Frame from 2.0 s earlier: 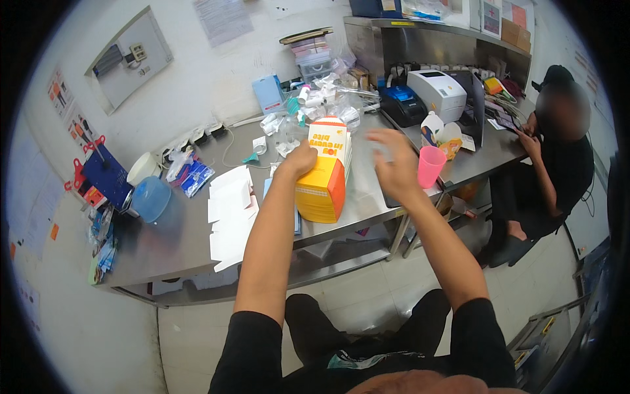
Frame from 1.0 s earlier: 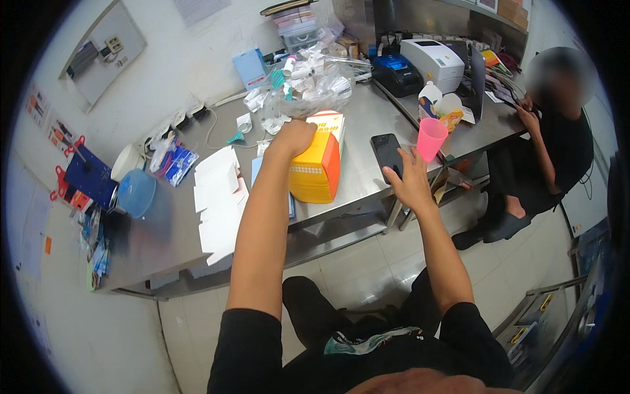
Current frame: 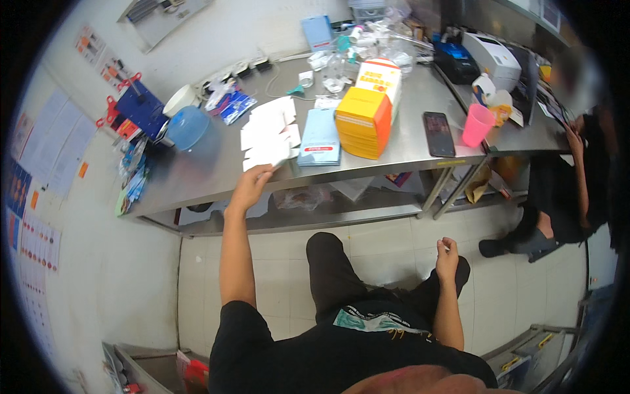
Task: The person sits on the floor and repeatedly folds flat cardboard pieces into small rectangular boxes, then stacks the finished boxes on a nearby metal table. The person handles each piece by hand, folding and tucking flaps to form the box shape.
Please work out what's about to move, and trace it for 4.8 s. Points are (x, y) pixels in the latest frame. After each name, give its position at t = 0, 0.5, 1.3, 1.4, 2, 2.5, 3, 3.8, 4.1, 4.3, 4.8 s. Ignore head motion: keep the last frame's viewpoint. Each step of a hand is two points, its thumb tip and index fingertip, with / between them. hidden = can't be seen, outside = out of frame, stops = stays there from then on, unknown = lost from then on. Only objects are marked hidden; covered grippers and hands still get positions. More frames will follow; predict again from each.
cardboard box blank with green and orange print: (268, 138) (259, 132) (254, 127) (244, 127) (249, 110) (269, 127) (243, 120) (361, 191) (385, 288) (385, 285) (401, 261)
left hand: (270, 174)/(271, 169) (261, 156)/(255, 162) (231, 153)/(232, 147) (221, 146)/(220, 143) (228, 131)/(229, 116) (261, 140)/(265, 133) (224, 134)/(225, 127) (312, 259)/(310, 258) (355, 289)/(367, 286) (365, 290)/(378, 287) (393, 300)/(400, 291)
right hand: (439, 241)/(444, 238) (435, 260)/(440, 258) (429, 260)/(432, 259) (429, 260)/(431, 260) (429, 261)/(432, 260) (365, 231)/(365, 219) (276, 187)/(281, 164) (370, 237)/(368, 236) (396, 289)/(388, 288) (394, 288)/(381, 288) (400, 288)/(398, 286)

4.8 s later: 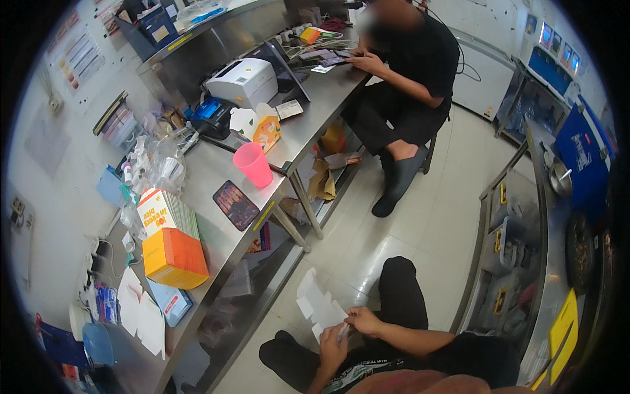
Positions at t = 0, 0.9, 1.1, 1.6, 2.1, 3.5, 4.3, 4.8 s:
cardboard box blank with green and orange print: (321, 304) (318, 301) (324, 300) (318, 298) (313, 310) (322, 318) (326, 316) (337, 310)
left hand: (347, 335)/(344, 325) (357, 309)/(355, 307) (356, 311)/(355, 310) (353, 308)/(352, 307) (349, 316)/(347, 314) (349, 331)/(348, 329) (354, 331)/(350, 331) (354, 332)/(350, 326)
right hand: (344, 319)/(341, 320) (362, 306)/(363, 304) (362, 305)/(363, 305) (358, 306)/(355, 306) (356, 313)/(354, 311) (358, 330)/(359, 328) (358, 334)/(360, 330) (358, 337)/(361, 329)

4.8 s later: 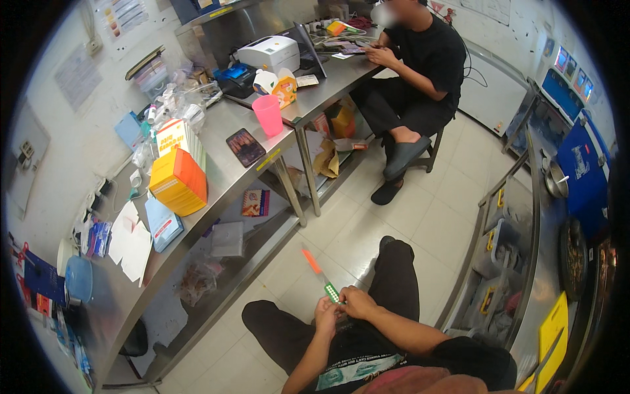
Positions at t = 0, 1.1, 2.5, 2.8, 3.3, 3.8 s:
cardboard box blank with green and orange print: (323, 277) (368, 278) (416, 297) (418, 304) stops
left hand: (337, 303)/(333, 296) (366, 310)/(363, 300) (424, 300)/(423, 297) stops
right hand: (340, 308)/(343, 300) (376, 278)/(392, 258) (439, 297)/(434, 285) (438, 301)/(437, 294) (435, 298)/(436, 297) (439, 295)/(434, 296)

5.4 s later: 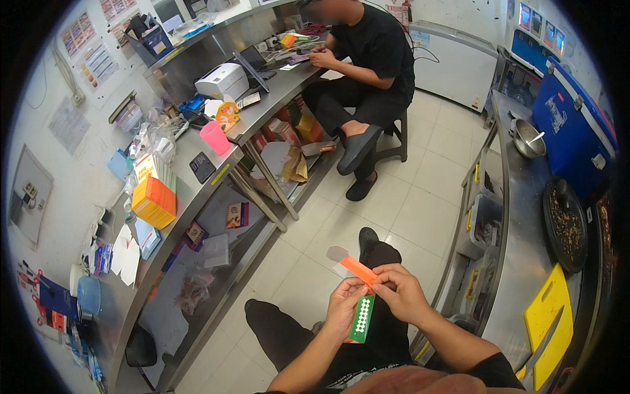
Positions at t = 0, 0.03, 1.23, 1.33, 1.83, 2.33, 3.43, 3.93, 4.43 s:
cardboard box blank with green and orange print: (360, 289) (360, 289) (363, 288) (363, 288) (364, 287) (374, 292) (270, 287) (255, 299) (222, 316)
left hand: (363, 286)/(363, 281) (364, 286)/(364, 281) (364, 283)/(363, 273) (363, 283)/(362, 272) (364, 282)/(363, 271) (340, 283)/(371, 261) (177, 249)/(199, 215) (232, 294)/(229, 286) (213, 307)/(207, 299)
right hand: (376, 286)/(375, 284) (376, 286)/(375, 284) (374, 291)/(378, 281) (374, 292)/(378, 282) (374, 293)/(377, 281) (400, 270)/(396, 253) (261, 264)/(256, 264) (254, 283)/(253, 277) (220, 294)/(222, 289)

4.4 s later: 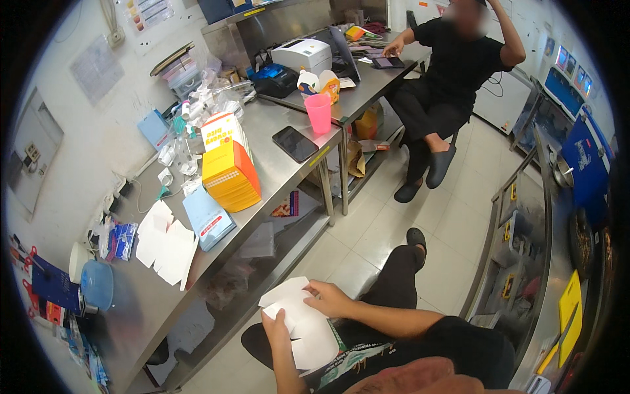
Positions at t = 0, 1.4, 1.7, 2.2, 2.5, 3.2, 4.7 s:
cardboard box blank with green and orange print: (300, 321) (379, 338) (389, 340) (388, 346) (385, 340) (389, 328) (379, 277)
left hand: (283, 311)/(272, 301) (361, 310)/(356, 309) (372, 310)/(371, 310) (366, 317)/(366, 317) (370, 318)/(368, 317) (380, 322)/(376, 319) (391, 307)/(390, 305)
right hand: (306, 297)/(306, 291) (384, 311)/(376, 303) (383, 312)/(378, 305) (379, 313)/(376, 309) (380, 314)/(376, 309) (393, 319)/(387, 314) (420, 273)/(418, 264)

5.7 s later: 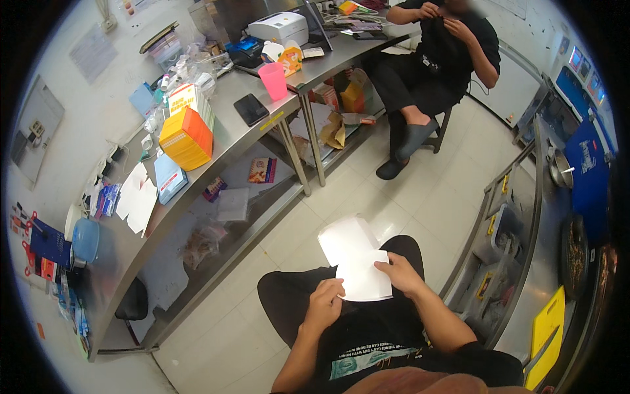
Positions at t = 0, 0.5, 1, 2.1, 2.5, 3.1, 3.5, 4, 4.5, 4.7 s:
cardboard box blank with green and orange print: (355, 260) (374, 255) (443, 269) (449, 250) (460, 247) (460, 245) (452, 254) (456, 245) (456, 258) (462, 258)
left hand: (336, 294)/(343, 292) (345, 289)/(354, 288) (423, 306)/(437, 292) (458, 276)/(458, 273) (463, 279)/(462, 279) (466, 277)/(467, 279) (466, 282)/(466, 275) (463, 281)/(466, 274) (454, 296)/(457, 285) (458, 302)/(464, 287)
right hand: (376, 264)/(373, 261) (390, 269)/(389, 263) (468, 283)/(459, 288) (469, 285)/(468, 283) (477, 286)/(474, 282) (481, 284)/(479, 280) (473, 289)/(473, 283) (475, 289)/(478, 285) (456, 304)/(465, 290) (465, 292)/(476, 276)

